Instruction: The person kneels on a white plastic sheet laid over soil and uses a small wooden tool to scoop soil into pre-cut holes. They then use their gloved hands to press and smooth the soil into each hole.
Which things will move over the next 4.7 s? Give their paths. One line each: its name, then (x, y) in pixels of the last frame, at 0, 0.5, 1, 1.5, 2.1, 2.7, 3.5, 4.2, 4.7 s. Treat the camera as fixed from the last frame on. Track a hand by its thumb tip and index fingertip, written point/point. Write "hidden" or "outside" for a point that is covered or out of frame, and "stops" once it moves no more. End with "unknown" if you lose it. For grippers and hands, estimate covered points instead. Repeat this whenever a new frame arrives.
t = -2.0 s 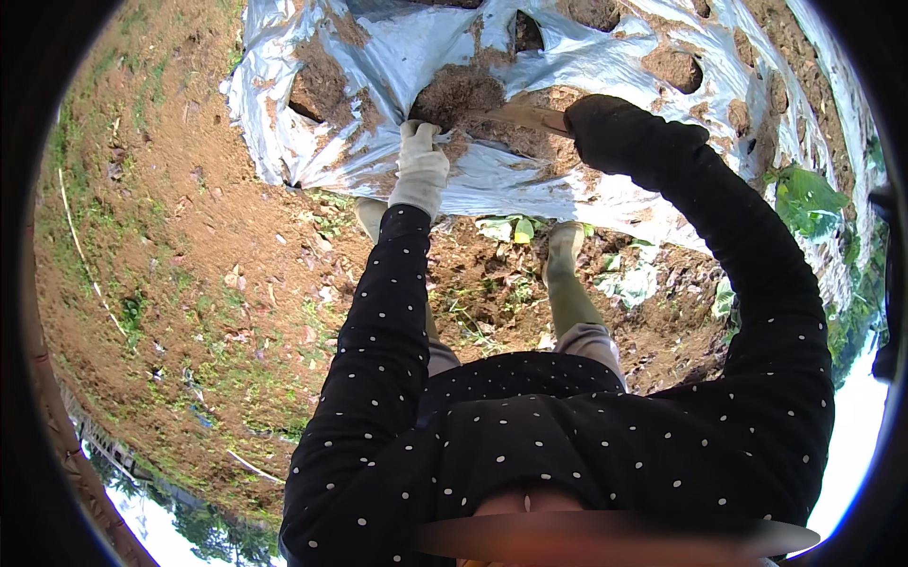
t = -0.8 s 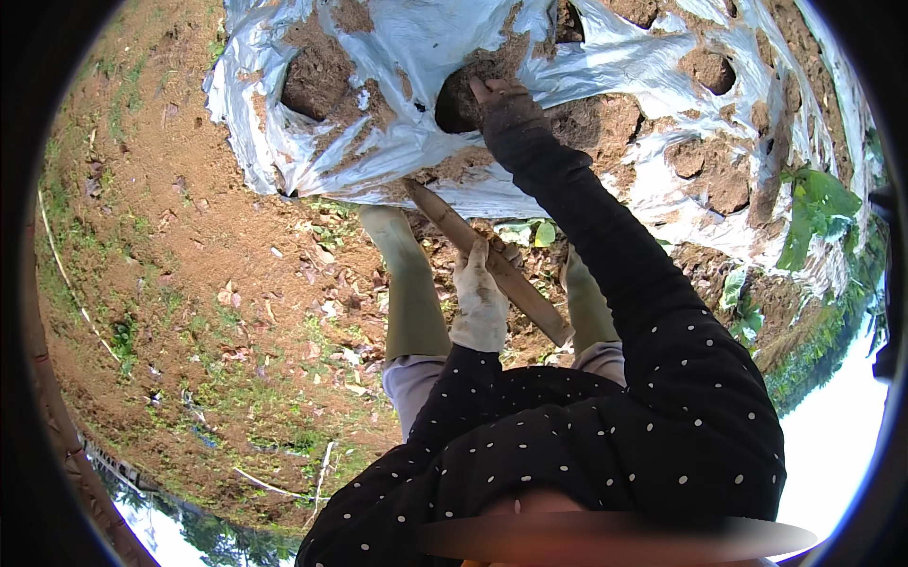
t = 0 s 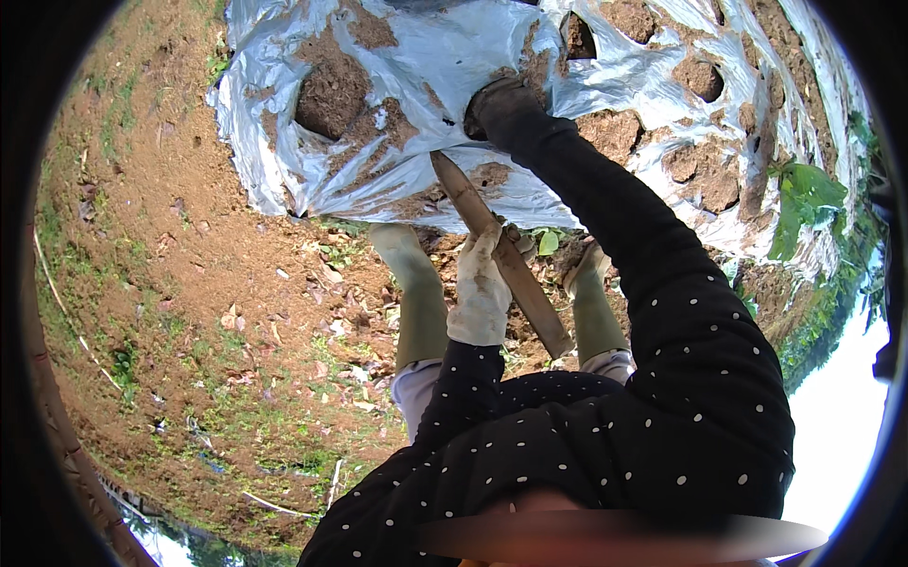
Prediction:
flat tan piece of debris: hidden hidden hidden hidden hidden hidden (502, 118) (552, 162) hidden
left hand: (491, 226)/(492, 224) (490, 226)/(492, 225) (495, 239)/(501, 240) (499, 240)/(505, 238) (503, 235)/(506, 236) (507, 233)/(509, 232) (507, 231)/(510, 231) (497, 228)/(494, 226) (485, 226)/(480, 224)
right hand: (481, 104)/(471, 84) (488, 108)/(480, 90) (496, 105)/(490, 93) (478, 105)/(467, 93) (495, 114)/(472, 103) (481, 118)/(489, 79) (499, 130)/(508, 96) (581, 175)/(574, 174) (538, 44)/(545, 6)

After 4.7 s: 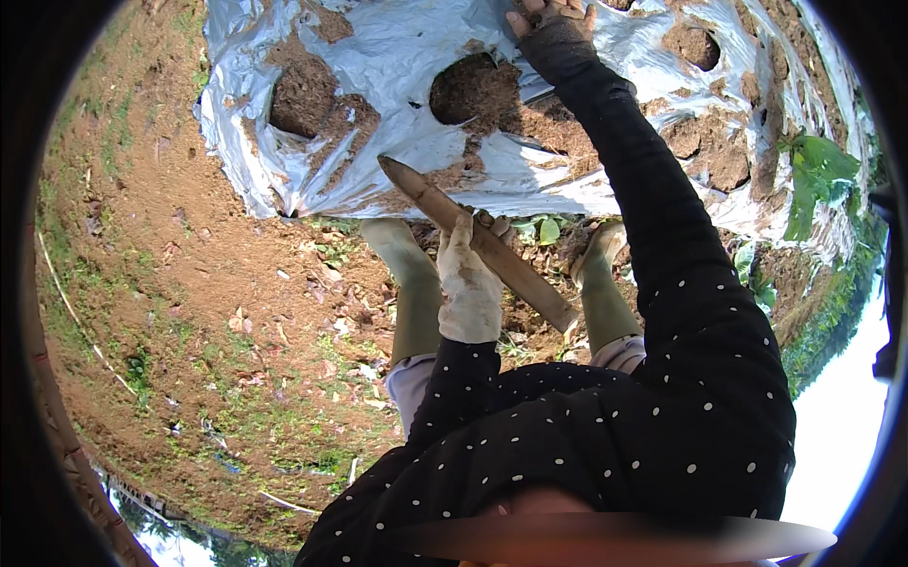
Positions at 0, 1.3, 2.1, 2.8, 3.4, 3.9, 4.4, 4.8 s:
pointed bamboo digging stick: (480, 241) (557, 158) (515, 171) (595, 206) (611, 114) (629, 125) (630, 132) (627, 121)
left hand: (465, 213)/(463, 212) (468, 195)/(468, 182) (481, 192)/(481, 184) (451, 78)/(400, 68) (453, 68)/(441, 61) (455, 25)/(433, 25) (442, 20)/(440, 13) (464, 41)/(444, 25)
right hand: (507, 20)/outside (604, 223)/(622, 212) (553, 229)/(570, 244) (623, 265)/(627, 239) (641, 177)/(637, 142) (652, 191)/(654, 155) (652, 197)/(660, 187) (652, 189)/(653, 165)

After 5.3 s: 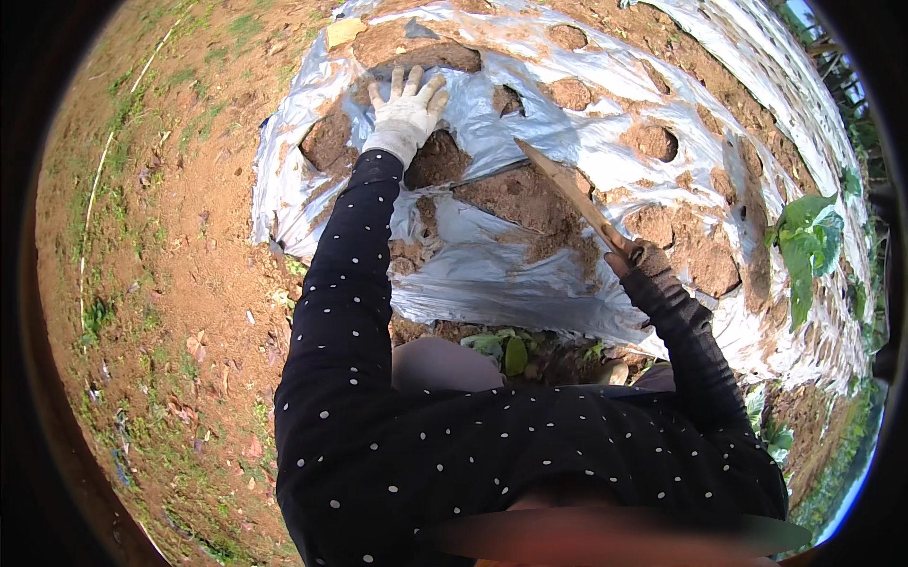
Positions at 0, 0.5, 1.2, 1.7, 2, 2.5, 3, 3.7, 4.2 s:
pointed bamboo digging stick: (575, 197) (577, 179) (641, 225) (594, 234) (608, 230) (582, 230) (626, 238) (634, 228) (619, 224)
left hand: (440, 104)/(433, 86) (435, 206)/(420, 174) (496, 252)/(502, 227) (525, 246)/(524, 208) (512, 245)/(507, 221) (507, 246)/(504, 238) (510, 249)/(504, 237) (519, 250)/(513, 237) (520, 249)/(514, 239)
right hand: (609, 262)/(608, 235) (609, 249)/(614, 241) (674, 261)/(666, 235) (596, 243)/(577, 219) (612, 240)/(608, 229) (602, 240)/(606, 238) (641, 261)/(631, 249) (653, 243)/(661, 233) (622, 245)/(624, 238)

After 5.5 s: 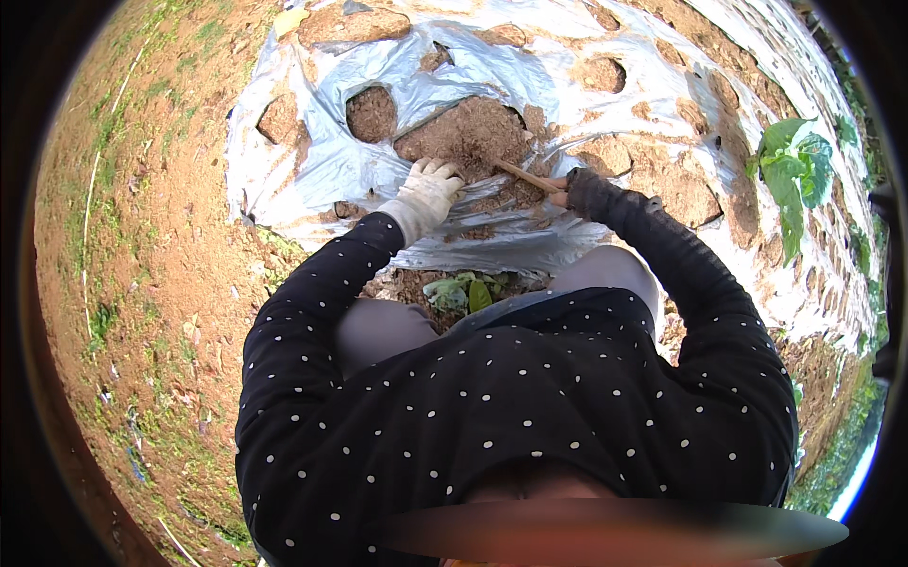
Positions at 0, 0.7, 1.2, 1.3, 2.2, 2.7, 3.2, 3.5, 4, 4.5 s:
pointed bamboo digging stick: (533, 179) (602, 135) stops
left hand: (460, 197)/(460, 184) (452, 175)/(443, 167) (460, 185)/(444, 181) (461, 186)/(444, 182) (420, 166)/(393, 133) (427, 165)/(399, 130) (432, 170)/(416, 130) stops
right hand: (555, 204)/(541, 187) (550, 195)/(553, 164) (508, 143)/(513, 120) (492, 145)/(496, 118) (440, 167)/(427, 126) (452, 168)/(439, 122) (443, 160)/(434, 138) (450, 161)/(441, 144) (472, 113)/(474, 109) (467, 132)/(456, 115)

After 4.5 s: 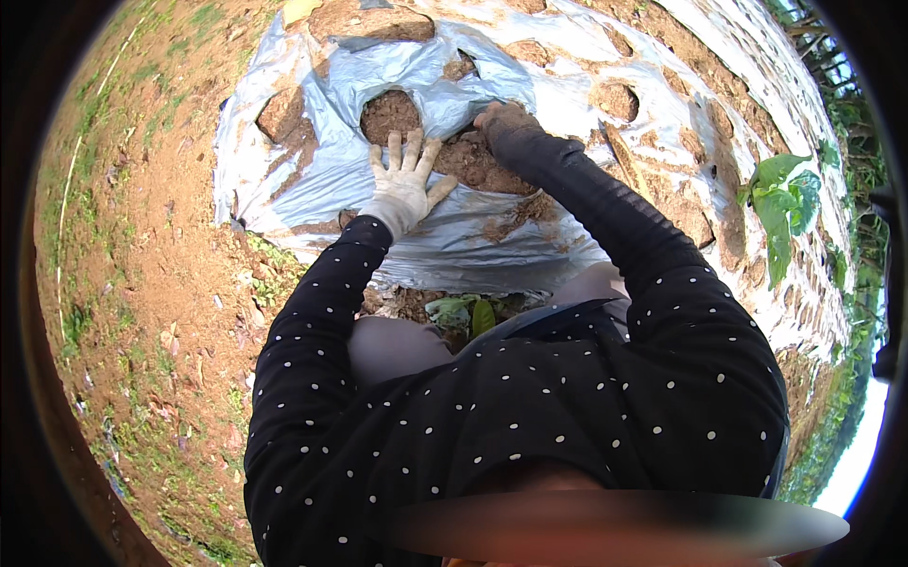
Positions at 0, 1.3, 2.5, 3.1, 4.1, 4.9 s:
right hand: (479, 146)/(468, 128) (465, 155)/(464, 144) (481, 150)/(473, 126) (496, 149)/(493, 137) (496, 174)/(479, 147) (450, 159)/(452, 131)

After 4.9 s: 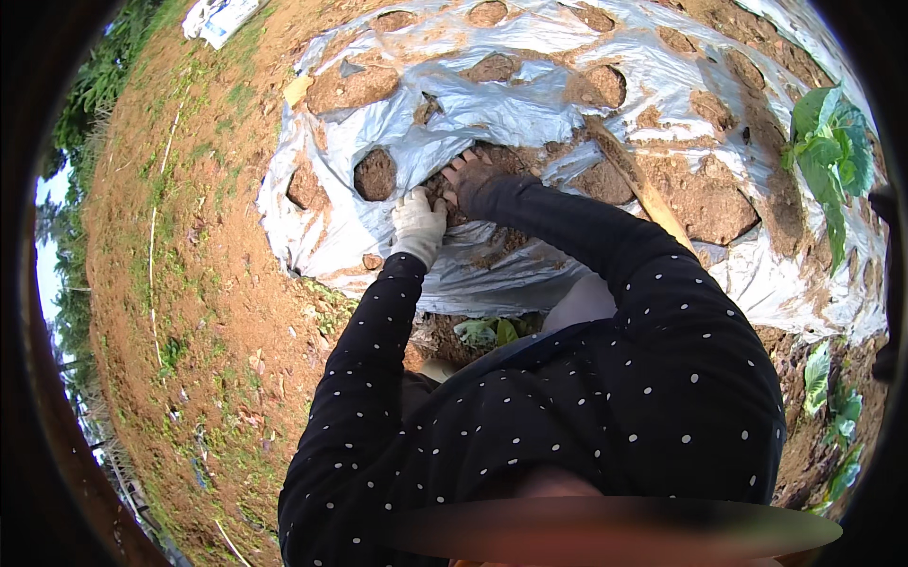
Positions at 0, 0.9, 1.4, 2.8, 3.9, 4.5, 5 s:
pointed bamboo digging stick: (643, 191) (622, 167) (630, 167) (692, 197) (681, 195) (623, 231) (666, 213)
left hand: (439, 202)/(424, 191) (441, 184)/(428, 176) (497, 148)/(487, 134) (519, 213)/(517, 188) (595, 218)/(583, 203) (599, 227)/(589, 208) (597, 230)/(588, 206)
right hand: (447, 193)/(446, 166) (615, 192)/(611, 170) (642, 213)/(644, 189) (715, 219)/(700, 192) (683, 227)/(671, 197) (617, 248)/(609, 220) (671, 234)/(672, 228)

